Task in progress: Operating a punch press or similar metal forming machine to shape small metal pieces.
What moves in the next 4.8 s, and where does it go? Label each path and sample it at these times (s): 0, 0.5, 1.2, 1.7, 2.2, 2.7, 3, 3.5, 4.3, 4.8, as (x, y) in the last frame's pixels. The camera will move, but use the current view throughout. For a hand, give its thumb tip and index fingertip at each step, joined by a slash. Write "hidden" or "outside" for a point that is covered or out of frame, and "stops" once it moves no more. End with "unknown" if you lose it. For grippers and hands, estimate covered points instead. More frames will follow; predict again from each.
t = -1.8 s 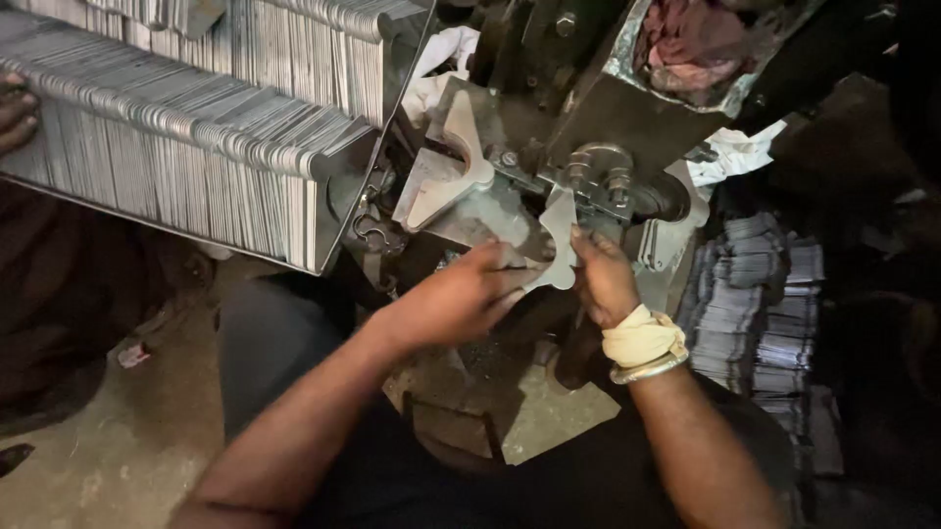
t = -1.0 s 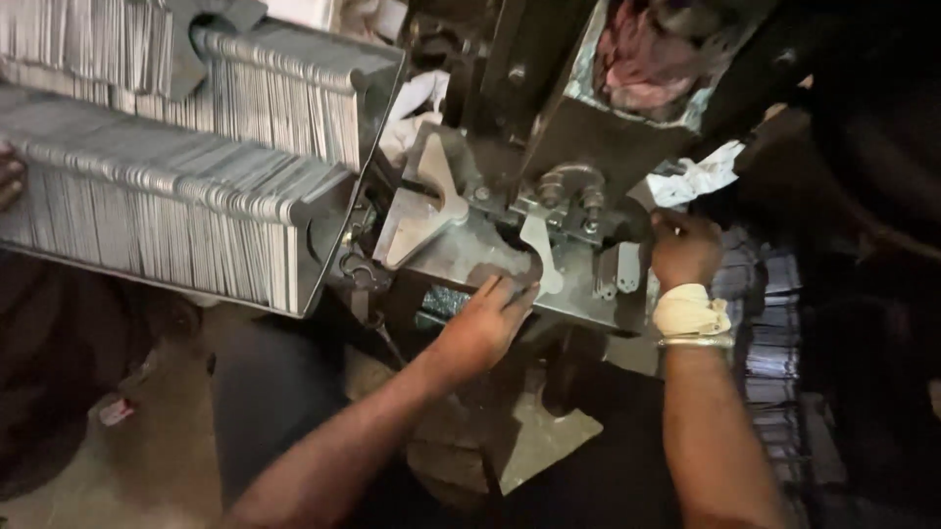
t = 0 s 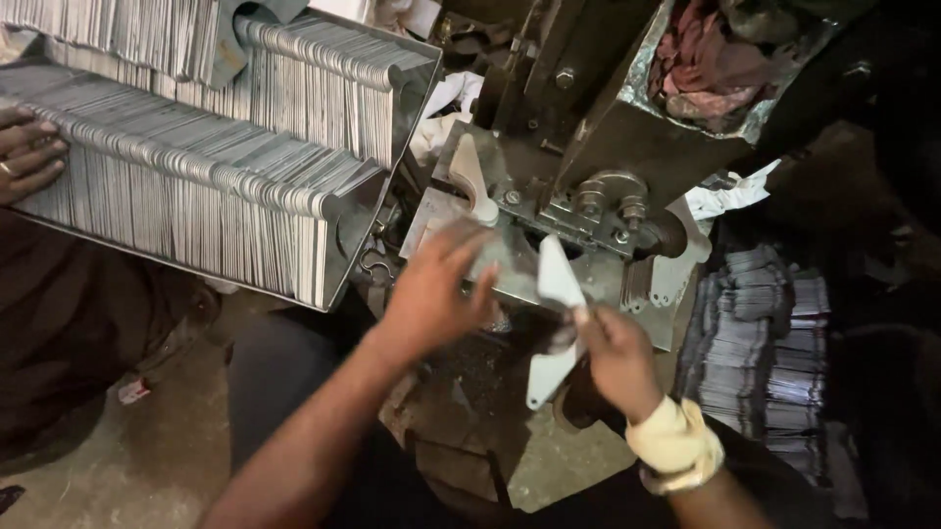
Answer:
flat notched metal plate: (565, 320) (563, 280) (658, 296) (683, 245) (686, 242) (686, 242) (686, 242) (686, 242) hidden hidden
flat notched metal plate: (476, 203) (485, 196) (566, 276) (574, 267) (575, 256) (562, 293) (561, 281) (556, 276) (683, 281) (696, 252)
flat notched metal plate: hidden hidden (478, 205) (478, 205) (478, 205) (478, 205) (478, 205) (493, 219) (566, 273) (567, 272)
left hand: (493, 272)/(489, 231) (458, 236)/(462, 209) (538, 321)/(552, 292) (537, 318)/(555, 286) (550, 320)/(562, 292) (514, 304)/(514, 260) (455, 245)/(455, 214) (474, 251)/(480, 225) (546, 317)/(557, 287) (545, 318)/(554, 283)
right hand: (579, 317)/(565, 320) (578, 260)/(564, 268) (676, 295)/(672, 291) (697, 223)/(695, 218) (590, 308)/(578, 270) (576, 322)/(572, 311) (579, 261)/(565, 266) (576, 253)/(563, 261) (714, 276)/(709, 274) (732, 220)/(729, 215)

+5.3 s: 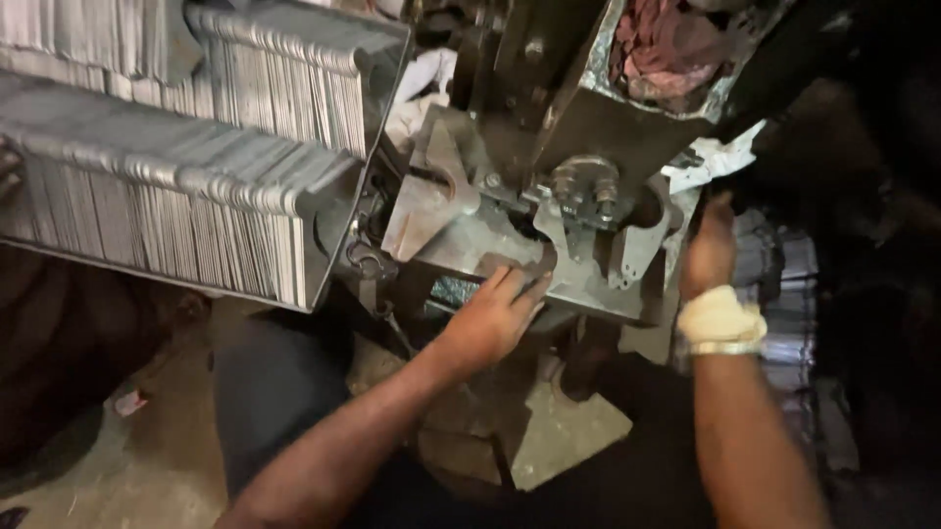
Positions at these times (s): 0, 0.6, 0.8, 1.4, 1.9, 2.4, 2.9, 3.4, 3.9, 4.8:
flat notched metal plate: (559, 262) (547, 290) (547, 267) (547, 266) (544, 280) (669, 235) stops
flat notched metal plate: (454, 194) (454, 194) (454, 194) (463, 182) (549, 266) (551, 249) (556, 251) (522, 304) (545, 268) (559, 259)
flat notched metal plate: hidden hidden hidden hidden (454, 191) (454, 191) (454, 191) (454, 191) (454, 191) (551, 274)
left hand: (538, 308)/(545, 273) (454, 252)/(450, 201) (440, 236)/(437, 202) (445, 232)/(453, 197) (510, 313)/(527, 281) (533, 308)/(539, 276) (526, 308)/(543, 272) (517, 327)/(527, 278) (438, 232)/(434, 200) (502, 322)/(528, 286)
right hand: (703, 223)/(722, 192) (555, 286)/(548, 275) (566, 250)/(552, 258) (565, 246)/(547, 250) (566, 268)/(557, 266) (692, 215)/(691, 213) (646, 235)/(660, 223) (555, 315)/(542, 293) (561, 245)/(544, 253) (573, 258)/(563, 260)

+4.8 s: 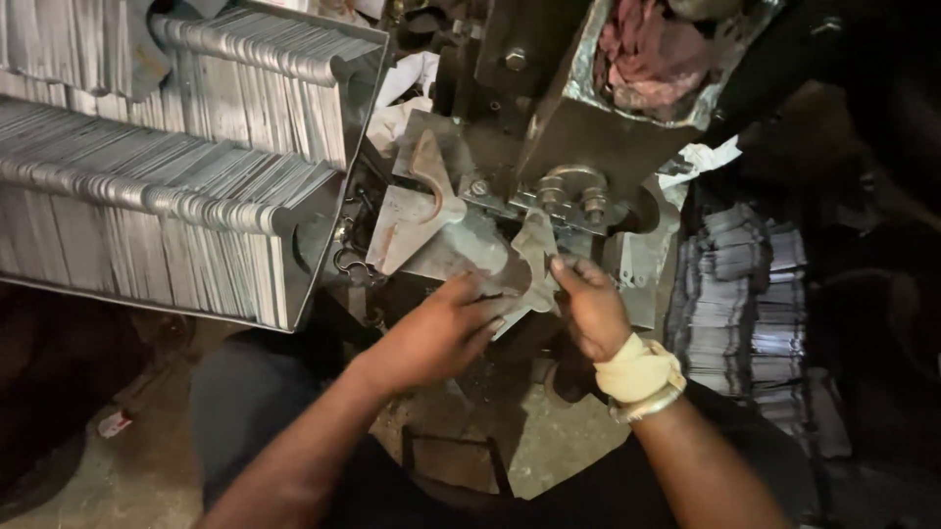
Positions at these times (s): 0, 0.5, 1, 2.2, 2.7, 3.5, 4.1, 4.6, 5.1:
flat notched metal plate: (544, 264) (650, 229) hidden (651, 233) (651, 233) hidden hidden hidden hidden
flat notched metal plate: (535, 285) (528, 256) (537, 258) (525, 276) (529, 290) (649, 219) stops
flat notched metal plate: (443, 204) (443, 204) (443, 204) (433, 197) (532, 274) (535, 261) (512, 307) (522, 266) (525, 270)
flat notched metal plate: hidden hidden hidden hidden (430, 201) (430, 201) (430, 201) (430, 201) (477, 244)
left hand: (487, 338)/(512, 299) (511, 315)/(523, 280) (512, 317)/(523, 281) (405, 252)/(414, 216) (495, 331)/(507, 298) (508, 317)/(524, 279) (503, 339)/(514, 280) (406, 245)/(406, 213) (443, 284)/(459, 252)
right hand: (558, 263)/(548, 265) (672, 209)/(670, 206) (620, 244)/(625, 227) (540, 251)/(524, 260) (561, 281)/(556, 288) (662, 210)/(673, 201) (547, 317)/(534, 289) (536, 242)/(522, 250) (542, 244)/(529, 248)

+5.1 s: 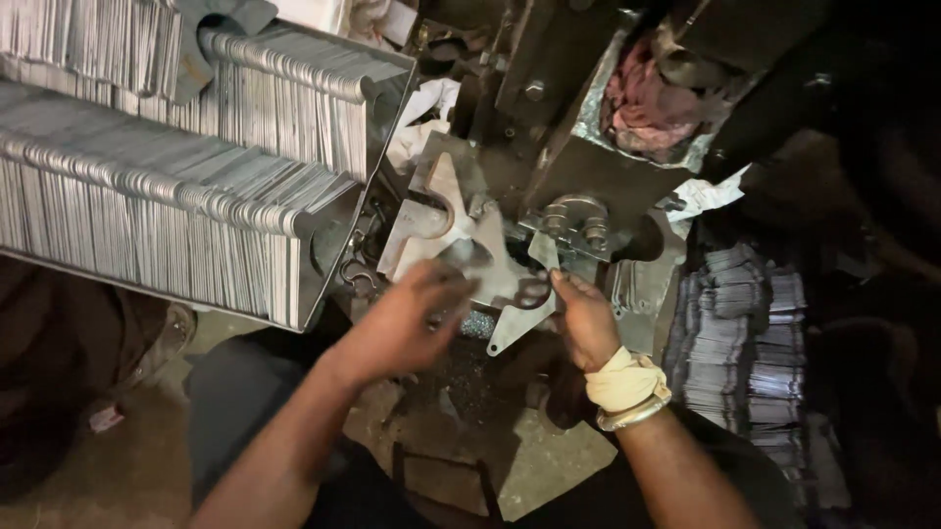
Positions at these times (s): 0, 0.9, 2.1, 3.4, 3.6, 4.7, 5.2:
flat notched metal plate: (538, 297) (663, 251) (663, 260) hidden hidden hidden hidden
flat notched metal plate: (496, 267) (548, 291) (538, 296) (666, 264) (667, 253) stops
flat notched metal plate: (453, 220) (453, 220) (453, 220) (549, 286) (548, 282) (538, 293) (538, 291)
flat notched metal plate: hidden hidden hidden (454, 222) (454, 222) (454, 222) (475, 224)
left hand: (461, 303)/(478, 274) (516, 345)/(533, 308) (431, 266)/(431, 238) (526, 334)/(534, 301) (526, 334)/(536, 300) (429, 260)/(435, 237) (445, 266)/(455, 237)
right hand: (556, 274)/(543, 276) (673, 239)/(683, 236) (551, 272)/(536, 280) (673, 231)/(682, 227) (676, 236)/(683, 233) (555, 273)/(541, 279) (555, 272)/(542, 278)

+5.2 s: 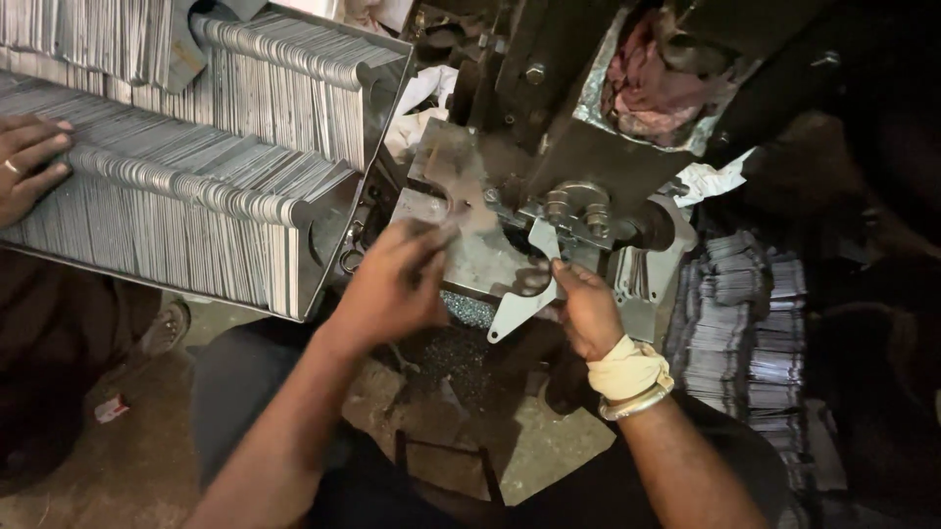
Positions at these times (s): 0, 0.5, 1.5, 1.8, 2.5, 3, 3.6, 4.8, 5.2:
flat notched metal plate: (540, 282) (665, 281) (680, 241) (680, 241) (680, 241) (680, 241) hidden hidden hidden
flat notched metal plate: (473, 215) (556, 279) (556, 274) (528, 335) (539, 282) (568, 317) (663, 244) (676, 236) (676, 236)
flat notched metal plate: hidden (458, 213) (458, 213) (458, 213) (452, 210) (543, 281) (548, 271) (534, 278) (538, 279)
left hand: (442, 258)/(452, 229) (522, 344)/(540, 309) (523, 333)/(544, 300) (513, 346)/(526, 309) (428, 251)/(439, 223) (502, 333)/(513, 310) (520, 328)/(536, 287) (429, 246)/(427, 221) (421, 250)/(432, 219)
right hand: (557, 262)/(544, 268) (689, 284)/(685, 288) (591, 307)/(580, 278) (555, 336)/(543, 312) (558, 260)/(544, 268) (598, 298)/(589, 293) (673, 214)/(680, 203) (551, 257)/(538, 264) (557, 254)/(540, 263)

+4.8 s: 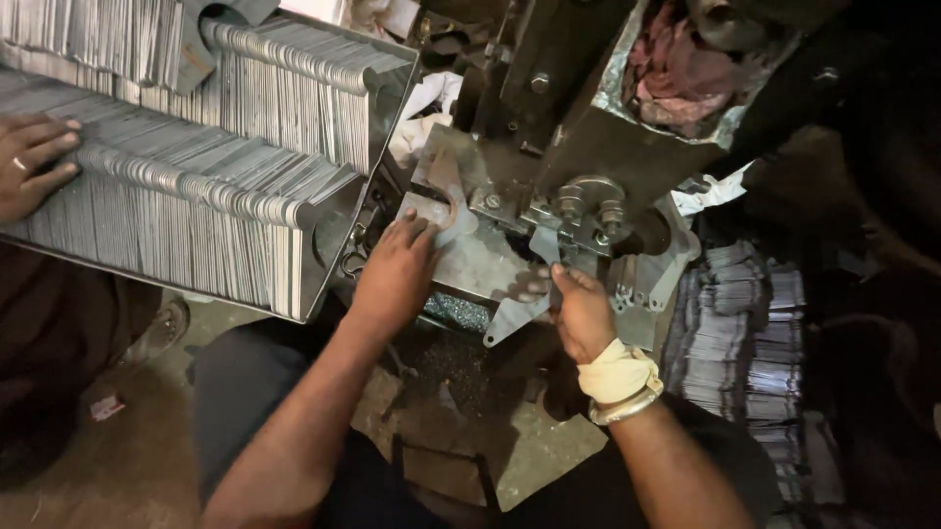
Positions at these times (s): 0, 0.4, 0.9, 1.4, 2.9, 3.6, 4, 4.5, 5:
flat notched metal plate: (537, 288) (541, 290) (618, 314) (671, 245) (684, 252) (684, 252) hidden hidden hidden
flat notched metal plate: (456, 215) (456, 215) (542, 284) (551, 277) (541, 288) (546, 290) (661, 298) (707, 262) (684, 244)
flat notched metal plate: hidden hidden (449, 211) (449, 211) (463, 208) (513, 269) (554, 290) (550, 278) (556, 274)
left hand: (434, 254)/(433, 229) (426, 257)/(438, 227) (510, 330)/(527, 300) (521, 329)/(538, 292) (445, 256)/(449, 230) (478, 319)/(485, 293) (537, 351)/(548, 319) (516, 336)/(537, 298) (529, 329)/(542, 295)
right hand: (554, 267)/(541, 275) (560, 265)/(543, 273) (642, 301)/(637, 299) (680, 222)/(692, 218) (557, 266)/(543, 273) (565, 269)/(551, 272) (691, 298)/(684, 291) (725, 269)/(714, 264) (703, 231)/(711, 224)

